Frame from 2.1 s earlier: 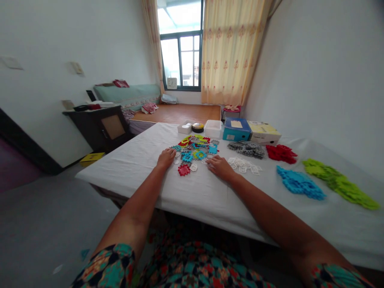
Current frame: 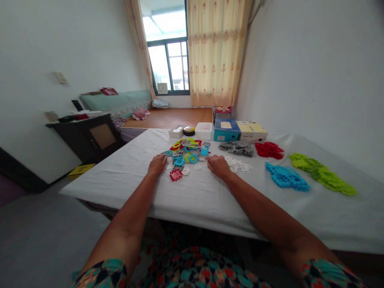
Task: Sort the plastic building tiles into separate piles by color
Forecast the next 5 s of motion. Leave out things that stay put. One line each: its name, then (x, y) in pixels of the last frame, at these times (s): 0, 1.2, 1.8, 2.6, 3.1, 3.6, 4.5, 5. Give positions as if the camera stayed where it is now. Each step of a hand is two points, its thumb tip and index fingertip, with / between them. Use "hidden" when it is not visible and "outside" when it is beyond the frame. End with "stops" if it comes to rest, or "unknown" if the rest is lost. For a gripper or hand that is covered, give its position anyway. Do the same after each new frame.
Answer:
white window tile: (186, 170) (186, 170) (186, 170) (186, 170) (186, 170) (186, 170) (197, 172) hidden
white lattice tile: hidden hidden (190, 174) (190, 174) (191, 173) (215, 156) hidden hidden
right hand: (210, 162)/(206, 160) (223, 152)/(222, 152) (192, 180)/(190, 175) (222, 157)/(219, 154) (192, 180)/(189, 177) (214, 157)/(213, 156) (197, 174)/(196, 173) (210, 161)/(208, 154)

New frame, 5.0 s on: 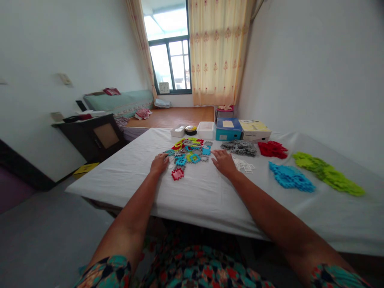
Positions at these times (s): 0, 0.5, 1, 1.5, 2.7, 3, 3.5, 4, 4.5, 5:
red square tile: (178, 174) (187, 177) (205, 160) (274, 139) hidden hidden hidden hidden hidden hidden
blue square tile: hidden (195, 159) (195, 159) (195, 159) (199, 170) (209, 173) hidden hidden hidden hidden
blue perforated tile: (180, 161) (180, 161) (180, 161) (180, 161) (180, 161) (180, 161) (180, 161) (179, 161) (186, 166) (193, 170)
right hand: (212, 160)/(211, 153) (189, 184)/(187, 177) (208, 166)/(207, 158) (273, 140)/(279, 141) (199, 175)/(196, 169) (209, 177)/(206, 167) (253, 161)/(255, 155) (179, 169)/(177, 164) (198, 168)/(195, 166) (196, 177)/(195, 173)

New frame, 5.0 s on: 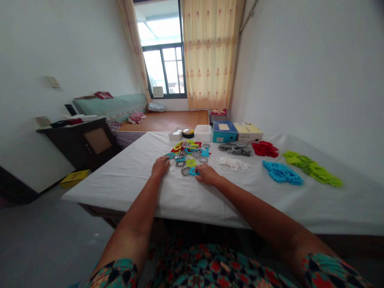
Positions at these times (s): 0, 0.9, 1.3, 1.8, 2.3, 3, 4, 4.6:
heap of mixed-color tiles: (188, 153) (188, 153) (188, 153) (188, 153) (188, 153) (186, 151) (186, 161) (186, 161)
lime green square tile: (191, 162) (191, 162) (191, 164) (207, 161) (293, 158) hidden hidden hidden
left hand: (169, 161)/(169, 158) (169, 161)/(169, 158) (170, 162)/(170, 159) (169, 153)/(170, 155) (169, 151)/(170, 153) (173, 154)/(175, 151) stops
right hand: (197, 178)/(196, 174) (230, 166)/(229, 161) (194, 168)/(190, 163) (207, 167)/(206, 159) (288, 155)/(294, 152) (180, 141)/(184, 140) unknown

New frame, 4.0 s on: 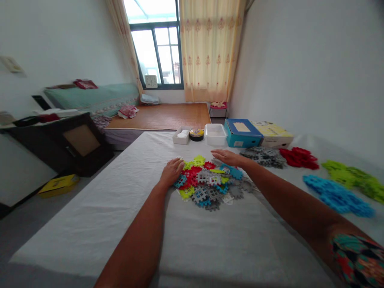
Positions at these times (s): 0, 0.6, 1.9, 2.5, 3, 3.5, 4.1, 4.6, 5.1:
gray frame tile: (246, 186) (247, 178) (269, 177) (269, 177) (271, 170) hidden hidden hidden hidden
solid blue square tile: (235, 172) (235, 172) (235, 172) (235, 172) (235, 172) (235, 172) (223, 173) (282, 159) hidden

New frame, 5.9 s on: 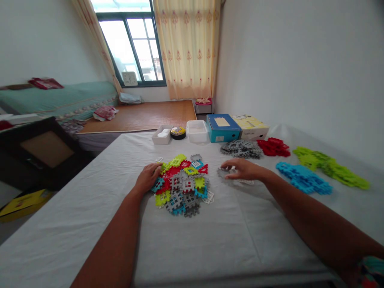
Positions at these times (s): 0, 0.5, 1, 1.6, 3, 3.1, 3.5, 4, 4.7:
right hand: (226, 176)/(221, 169) (214, 160)/(212, 157) (206, 189)/(200, 179) (207, 185)/(203, 181) (202, 191)/(195, 182) (201, 190)/(196, 181) (203, 184)/(198, 179) (205, 193)/(197, 176) (207, 176)/(202, 174)

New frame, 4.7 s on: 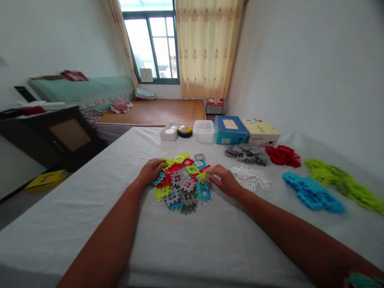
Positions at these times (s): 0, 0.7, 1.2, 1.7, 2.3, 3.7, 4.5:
lime green frame tile: (202, 176) (354, 177) hidden hidden hidden hidden hidden
gray tile with four holes: hidden (189, 183) (189, 183) (189, 183) (189, 185) (244, 150) hidden
left hand: (164, 164)/(167, 162) (164, 163)/(165, 161) (164, 163)/(165, 161) (164, 164)/(167, 162) (165, 164)/(168, 162) (174, 164)/(179, 161) (181, 177)/(182, 172)
right hand: (208, 177)/(203, 174) (350, 171)/(352, 173) unknown

